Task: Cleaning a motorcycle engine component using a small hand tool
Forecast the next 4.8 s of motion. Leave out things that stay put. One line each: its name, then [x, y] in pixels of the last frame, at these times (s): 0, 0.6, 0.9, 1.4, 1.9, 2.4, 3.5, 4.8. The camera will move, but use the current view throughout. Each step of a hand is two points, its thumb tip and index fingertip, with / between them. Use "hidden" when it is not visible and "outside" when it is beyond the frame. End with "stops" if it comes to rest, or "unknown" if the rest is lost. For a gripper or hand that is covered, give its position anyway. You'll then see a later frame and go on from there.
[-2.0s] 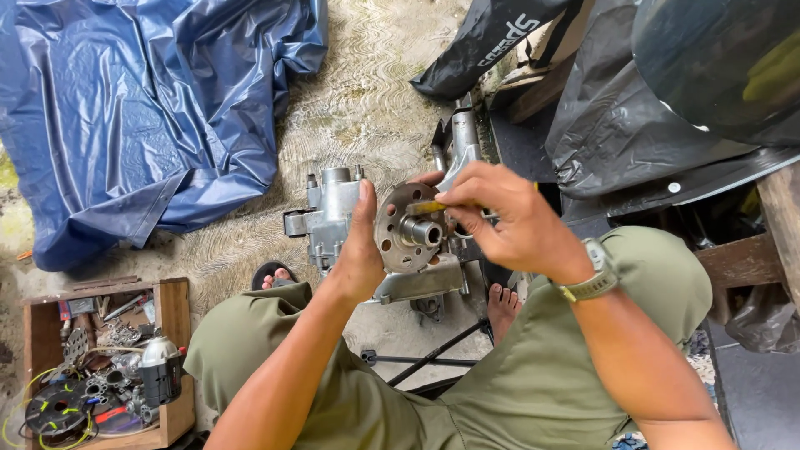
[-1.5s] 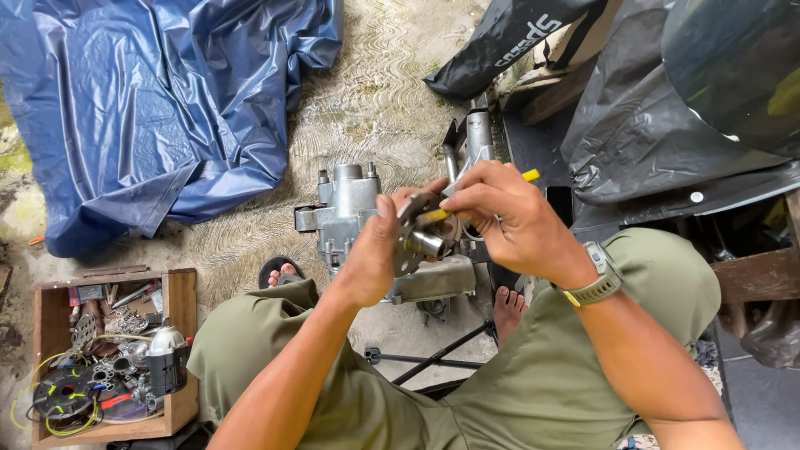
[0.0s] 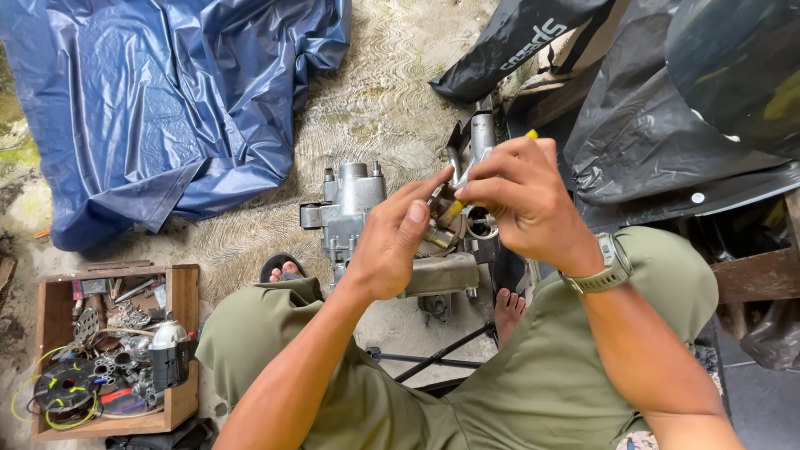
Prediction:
perforated metal disc with shaft: [432, 225] [432, 225] [431, 218] [426, 228] [424, 236] [444, 247] [435, 243] [397, 211]
small yellow-handled brush: [481, 184] [474, 191] [471, 193] [473, 193] [470, 191] [485, 190] [476, 194] [464, 207]
left hand: [419, 203]/[450, 165] [414, 209]/[448, 166] [413, 201]/[448, 165] [417, 213]/[449, 179] [417, 195]/[447, 179] [451, 208]/[479, 199] [436, 198]/[449, 208] [339, 183]/[406, 175]
right hand: [469, 197]/[461, 200] [465, 204]/[456, 211] [458, 207]/[446, 218] [461, 205]/[447, 212] [460, 199]/[446, 208] [476, 198]/[464, 201] [471, 204]/[458, 213] [446, 212]/[450, 214]

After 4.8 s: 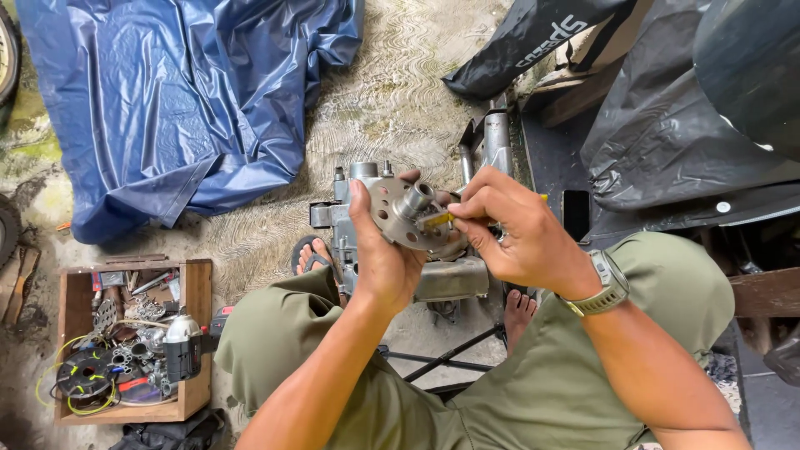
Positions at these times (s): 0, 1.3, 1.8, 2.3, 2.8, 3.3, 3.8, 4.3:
perforated metal disc with shaft: [405, 214] [421, 219] [417, 217] [415, 217] [411, 219] [411, 220] [411, 219] [390, 203]
small yellow-handled brush: [472, 212] [498, 218] [487, 218] [476, 220] [472, 219] [479, 215] [485, 209] [516, 162]
left hand: [346, 184]/[414, 176] [360, 195]/[432, 159] [355, 193]/[421, 161] [353, 200]/[418, 161] [349, 201]/[416, 161] [345, 203]/[416, 165] [345, 200]/[415, 164] [325, 186]/[391, 148]
right hand: [454, 217]/[459, 219] [464, 234]/[472, 240] [458, 235]/[463, 241] [451, 237]/[458, 241] [449, 235]/[458, 237] [454, 225]/[463, 224] [462, 218]/[471, 220] [520, 162]/[520, 156]

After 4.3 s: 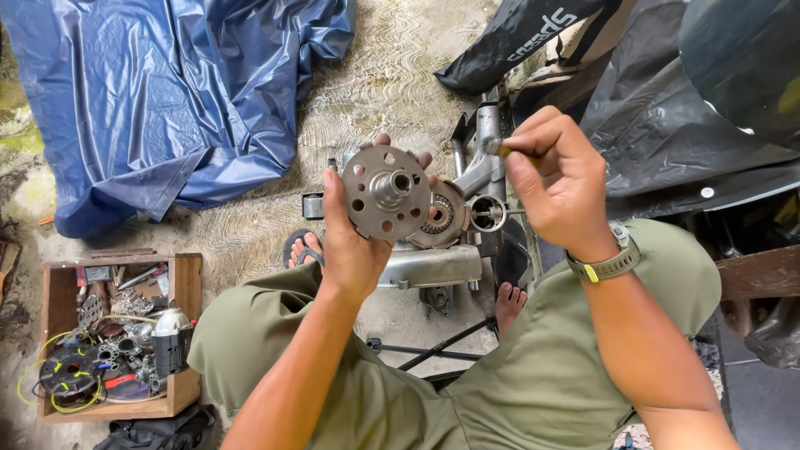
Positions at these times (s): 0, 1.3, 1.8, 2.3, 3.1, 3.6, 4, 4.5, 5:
perforated metal disc with shaft: [386, 193] [444, 202] [445, 202] [453, 205] [455, 196] [429, 210] [426, 210] [437, 212] [437, 212]
small yellow-handled brush: [510, 151] [486, 204] [493, 209] [493, 214] [491, 194] [466, 205] [462, 206] [491, 193] [433, 322]
left hand: [321, 175]/[387, 139] [417, 183]/[448, 146] [448, 227]/[443, 161] [462, 248]/[450, 165] [394, 165]/[415, 145] [399, 195]/[396, 186] [394, 197]/[394, 188] [388, 185]/[389, 174] [337, 207]/[348, 198]
right hand: [514, 152]/[514, 145] [453, 222]/[461, 190] [461, 215]/[473, 197] [461, 220]/[466, 199] [459, 201]/[484, 193] [431, 221]/[444, 200] [432, 225]/[441, 202] [469, 217]/[469, 194] [450, 330]/[447, 332]

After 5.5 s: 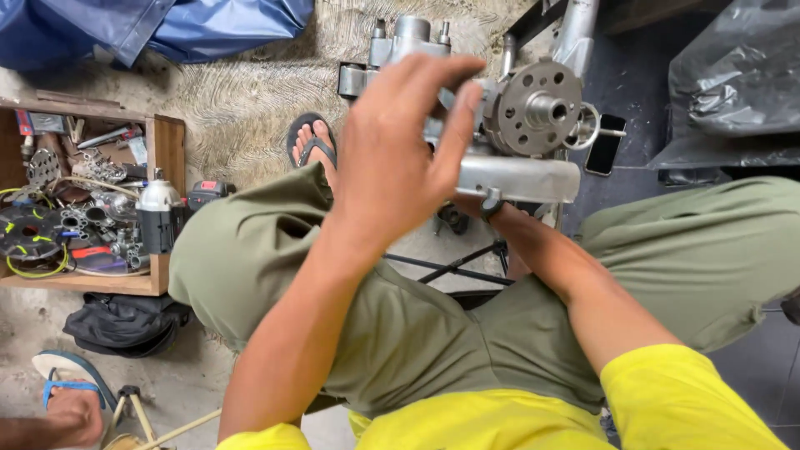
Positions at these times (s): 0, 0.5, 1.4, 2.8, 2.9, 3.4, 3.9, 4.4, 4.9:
small yellow-handled brush: hidden hidden [491, 231] [666, 86] [674, 84] [665, 82] [664, 121] [683, 138] [687, 132]
thin metal ring: hidden hidden hidden [582, 94] [588, 89] [600, 76] [603, 90] [656, 151] [661, 130]
left hand: [478, 90]/[479, 70] [480, 72]/[486, 53] [456, 106]/[466, 91] [531, 90]/[531, 86] [530, 88]/[533, 82] [527, 95]/[521, 88] [619, 151]/[662, 16] [676, 193]/[778, 96] [685, 167]/[777, 89]
right hand: [459, 201]/[457, 205] [445, 193]/[442, 189] [473, 235]/[476, 242] [626, 101]/[641, 110] [627, 93]/[643, 104] [625, 90]/[636, 100] [628, 107]/[622, 112] [644, 133]/[634, 135] [674, 138]/[672, 117]

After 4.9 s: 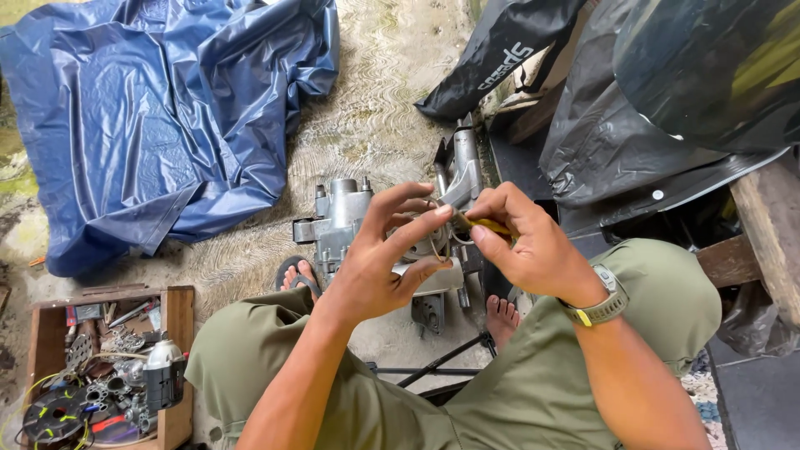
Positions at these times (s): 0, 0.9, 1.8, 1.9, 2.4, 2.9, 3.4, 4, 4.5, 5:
small yellow-handled brush: [482, 225] [476, 234] [452, 233] [452, 234] [458, 239] [463, 235] [462, 233] [460, 233] [461, 234] [460, 242]
thin metal ring: [441, 233] [440, 236] [417, 240] stops
left hand: [449, 256]/[448, 206] [441, 262]/[450, 206] [415, 262]/[432, 222] [412, 259]/[431, 227] [419, 266]/[431, 231] [420, 268]/[437, 237] [423, 268]/[431, 225] [425, 268]/[413, 201] [423, 270]/[404, 196] [426, 272]/[396, 187]
right hand: [475, 231]/[469, 217] [464, 239]/[460, 238] [439, 236]/[435, 240] [439, 236]/[436, 240] [438, 254]/[442, 256] [435, 248]/[439, 252] [437, 241]/[434, 244] [431, 239]/[436, 246] [434, 242]/[443, 250] [431, 251]/[437, 256]

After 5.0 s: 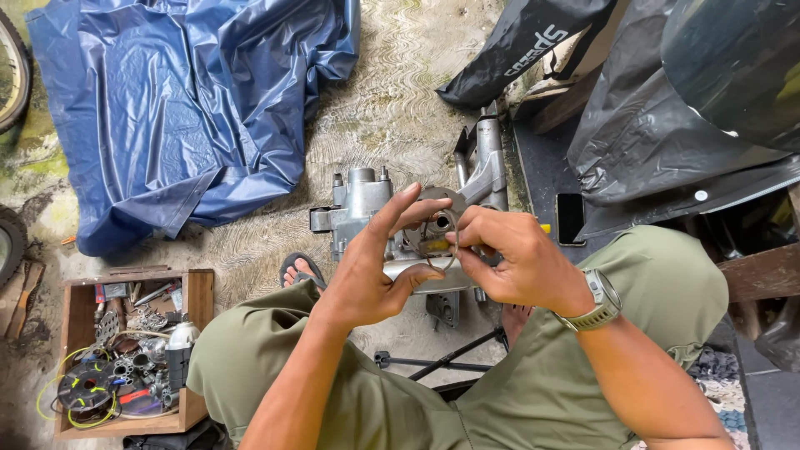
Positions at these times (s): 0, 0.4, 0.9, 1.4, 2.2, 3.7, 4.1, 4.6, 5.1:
thin metal ring: [439, 240] [438, 238] [439, 239] [439, 239] [440, 243] [451, 251] [439, 244] stops
left hand: [445, 270]/[417, 181] [446, 272]/[413, 178] [443, 271]/[407, 178] [446, 273]/[399, 173] [446, 276]/[399, 177] [451, 285]/[399, 181] [446, 282]/[385, 174] stops
right hand: [450, 247]/[457, 252] [453, 247]/[456, 250] [451, 247]/[456, 251] [454, 241]/[458, 247] [453, 242]/[462, 251] [447, 258]/[457, 256] [458, 239]/[468, 240] stops

